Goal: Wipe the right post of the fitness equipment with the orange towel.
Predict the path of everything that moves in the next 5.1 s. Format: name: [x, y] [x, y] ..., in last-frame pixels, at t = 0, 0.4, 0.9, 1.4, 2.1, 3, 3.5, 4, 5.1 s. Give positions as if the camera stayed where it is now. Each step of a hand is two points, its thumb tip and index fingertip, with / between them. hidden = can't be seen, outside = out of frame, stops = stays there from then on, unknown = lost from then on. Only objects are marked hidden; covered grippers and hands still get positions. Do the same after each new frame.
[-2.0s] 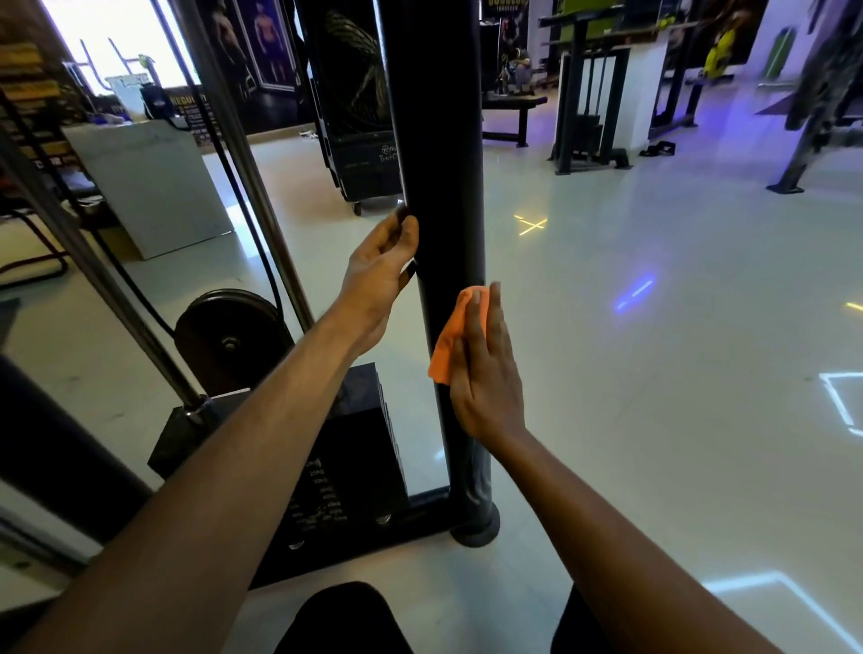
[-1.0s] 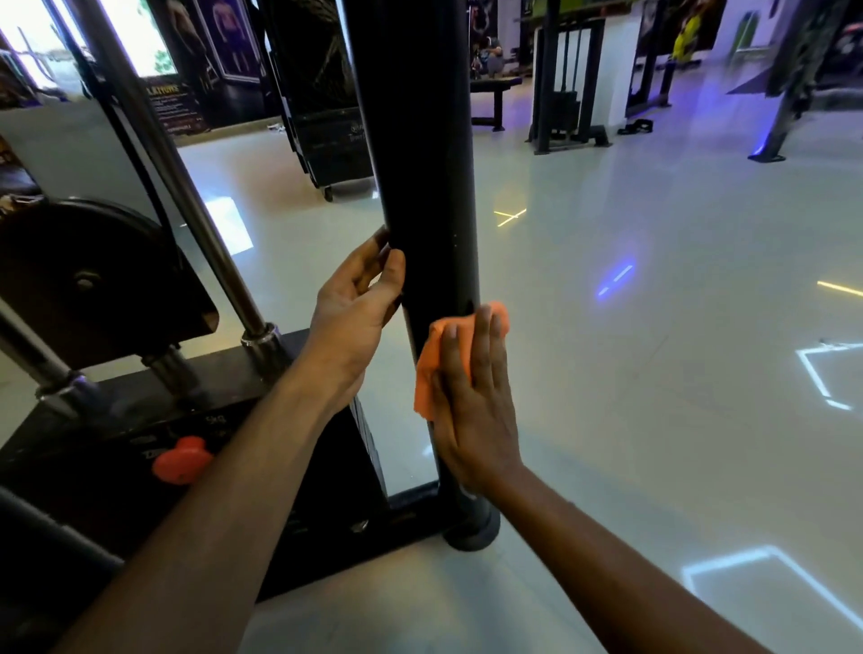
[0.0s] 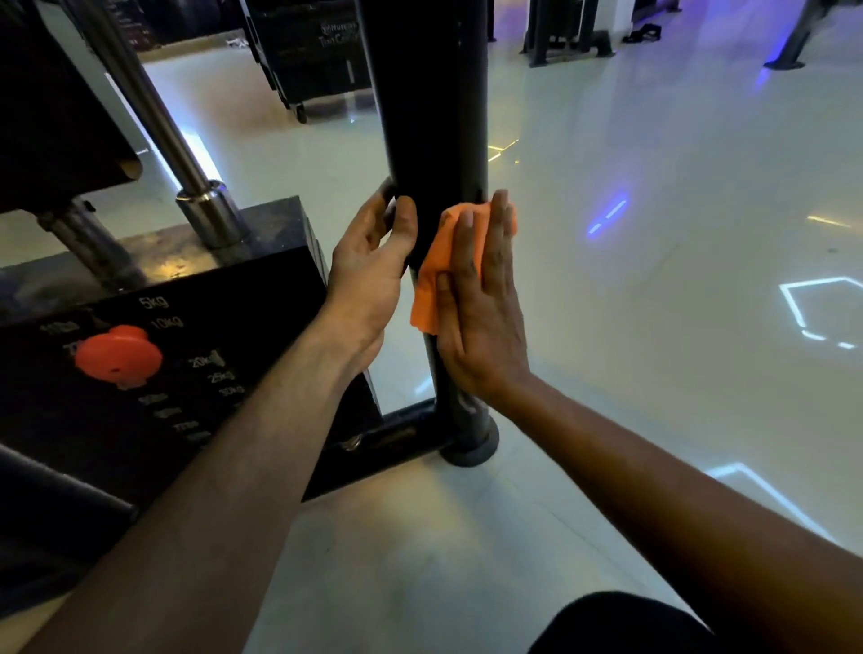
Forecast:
orange towel: [456, 259] [460, 297] [462, 315] [456, 347] [471, 407] [471, 416] [473, 416] [472, 427] [478, 416]
left hand: [408, 206]/[402, 182] [414, 241]/[413, 221] [424, 270]/[419, 247] [428, 306]/[426, 285] [429, 346]/[433, 328] [436, 369]/[435, 351] [440, 378]/[437, 360] [440, 383]/[436, 362] [437, 410]/[437, 389]
right hand: [437, 277]/[480, 213] [443, 318]/[479, 259] [447, 332]/[486, 274] [445, 355]/[480, 315] [447, 430]/[476, 389] [454, 437]/[481, 398] [447, 446]/[470, 408] [454, 453]/[473, 417] [475, 449]/[469, 402]

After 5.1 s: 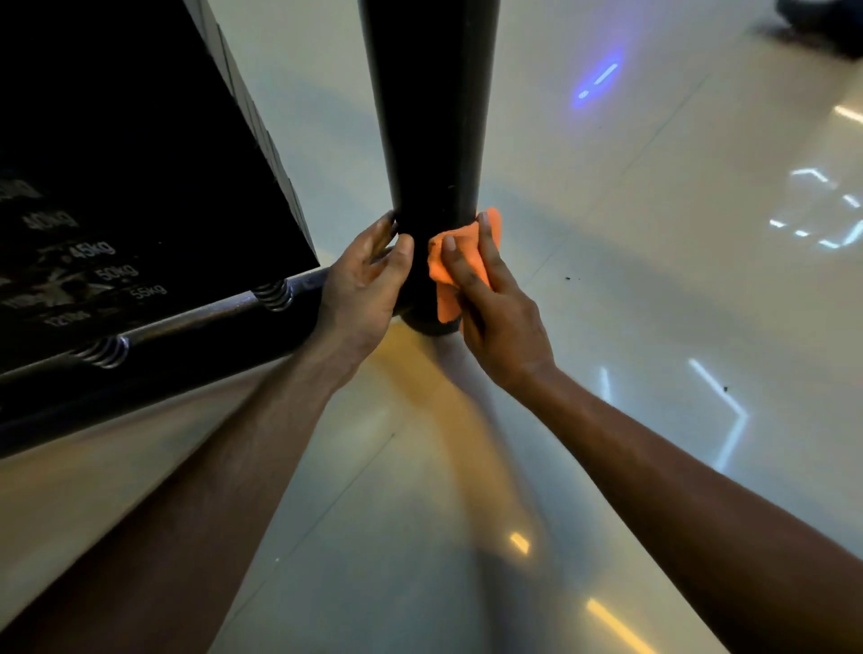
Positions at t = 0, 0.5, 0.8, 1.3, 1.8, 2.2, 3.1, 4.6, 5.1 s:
orange towel: [461, 259] outside hidden hidden hidden hidden hidden hidden hidden
left hand: [404, 248]/[404, 219] outside unknown

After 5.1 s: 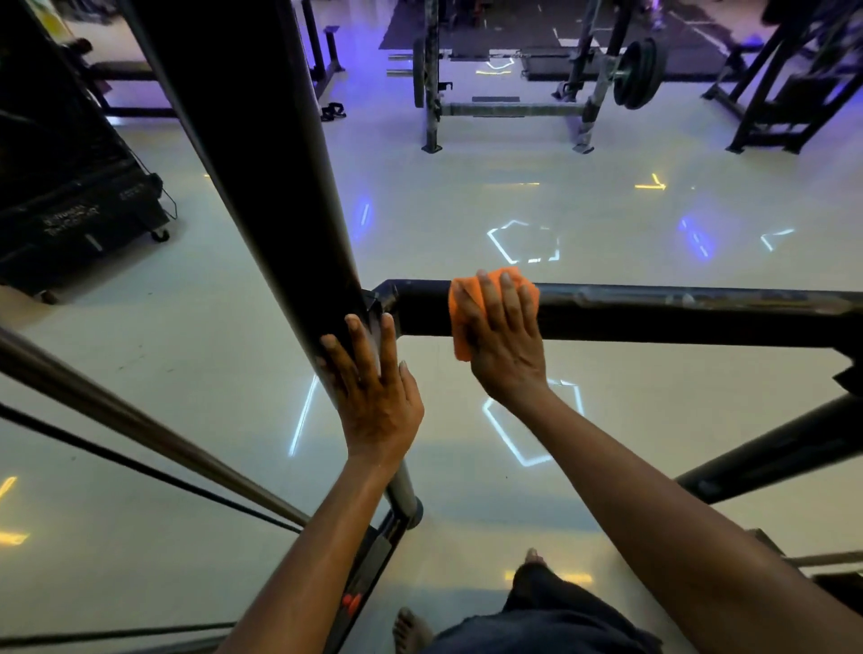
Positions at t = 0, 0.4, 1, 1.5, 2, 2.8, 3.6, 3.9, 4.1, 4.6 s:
orange towel: [489, 307] [500, 304] [563, 309] [564, 311] [585, 312] [611, 308] [655, 306] [683, 308] [654, 305] [635, 308]
left hand: [398, 362]/[369, 317] [431, 304]/[424, 277] [439, 305]/[439, 277] [443, 306]/[443, 278] [456, 305]/[453, 281] [517, 301]/[520, 282] [585, 312]/[583, 283] [584, 312]/[585, 283] [576, 308]/[584, 281] [564, 303]/[578, 282]
right hand: [478, 318]/[472, 283] [475, 313]/[478, 276] [529, 321]/[538, 280] [535, 309]/[552, 273] [548, 320]/[572, 280] [586, 322]/[588, 280] [620, 324]/[621, 285] [635, 315]/[648, 282] [607, 320]/[623, 284] [591, 323]/[599, 285]

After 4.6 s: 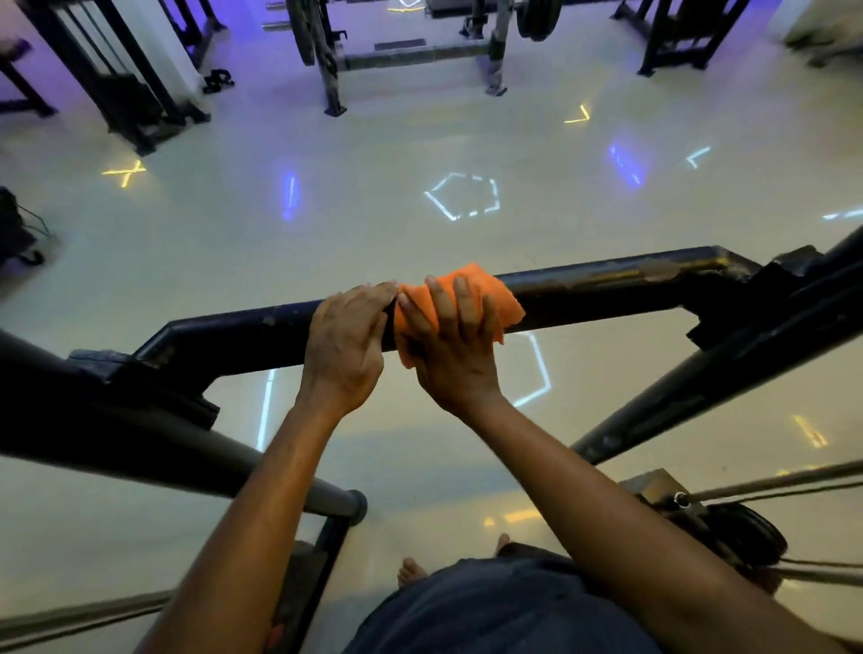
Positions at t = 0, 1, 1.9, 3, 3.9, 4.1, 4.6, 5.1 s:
orange towel: [457, 307] [536, 298] [616, 284] [687, 270] [729, 283] [709, 282] [691, 285] [696, 289]
left hand: [376, 316]/[392, 288] [431, 321]/[427, 283] [527, 309]/[506, 274] [587, 294]/[583, 264] [609, 285]/[615, 256] [609, 286]/[613, 257] [611, 283]/[616, 252] [613, 286]/[621, 254]
right hand: [415, 332]/[412, 289] [507, 321]/[502, 278] [576, 307]/[575, 267] [649, 272]/[659, 240] [717, 294]/[735, 257] [685, 301]/[722, 248] [672, 307]/[706, 260] [676, 300]/[698, 262]

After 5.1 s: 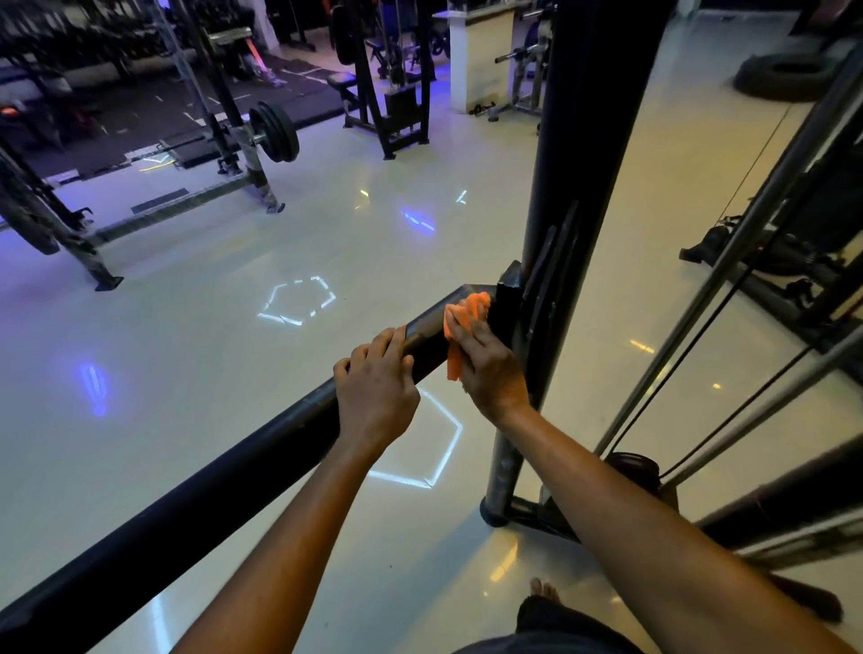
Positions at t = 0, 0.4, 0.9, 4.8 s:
orange towel: [465, 326] [522, 340] outside hidden
left hand: [404, 357]/[398, 327] [456, 341]/[458, 315] [570, 62]/outside unknown
right hand: [459, 341]/[454, 307] [520, 330]/[523, 289] outside unknown

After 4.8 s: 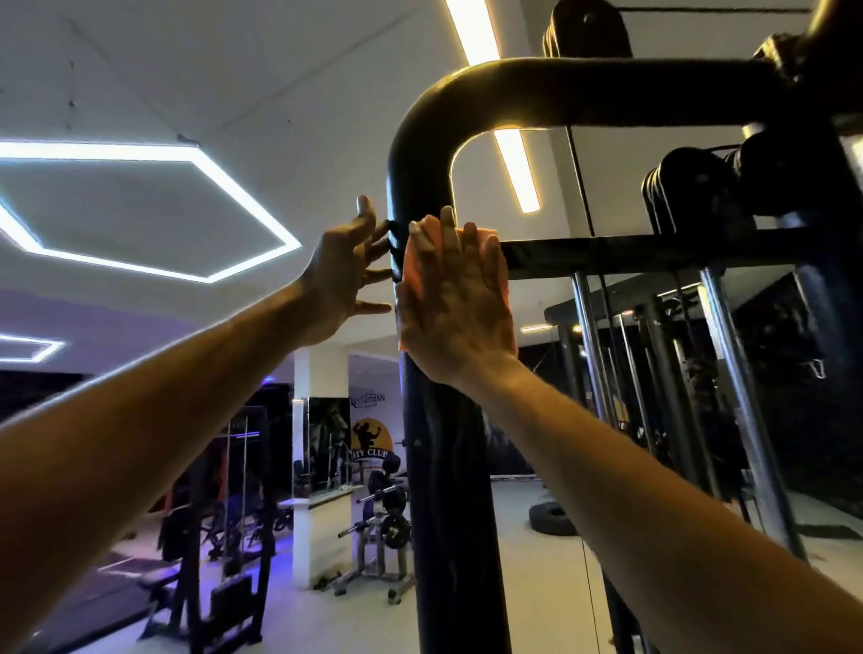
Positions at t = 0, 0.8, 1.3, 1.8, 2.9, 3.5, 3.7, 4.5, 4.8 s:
orange towel: [453, 274] [455, 369] [451, 427] [451, 458] [455, 505] [464, 478] [456, 445] [467, 650] outside
left hand: [368, 198]/[395, 224] [375, 232]/[395, 254] [394, 279]/[405, 277] [412, 326]/[395, 298] [408, 363]/[401, 336] [394, 379]/[404, 352] [394, 379]/[404, 355] [415, 508]/[407, 454] [417, 545]/[412, 487]
right hand: [408, 279]/[429, 216] [423, 387]/[451, 320] [426, 441]/[444, 376] [423, 467]/[448, 400] [426, 515]/[460, 444] [407, 521]/[415, 452] [409, 475]/[426, 413] [438, 650]/[484, 576] outside/[484, 623]

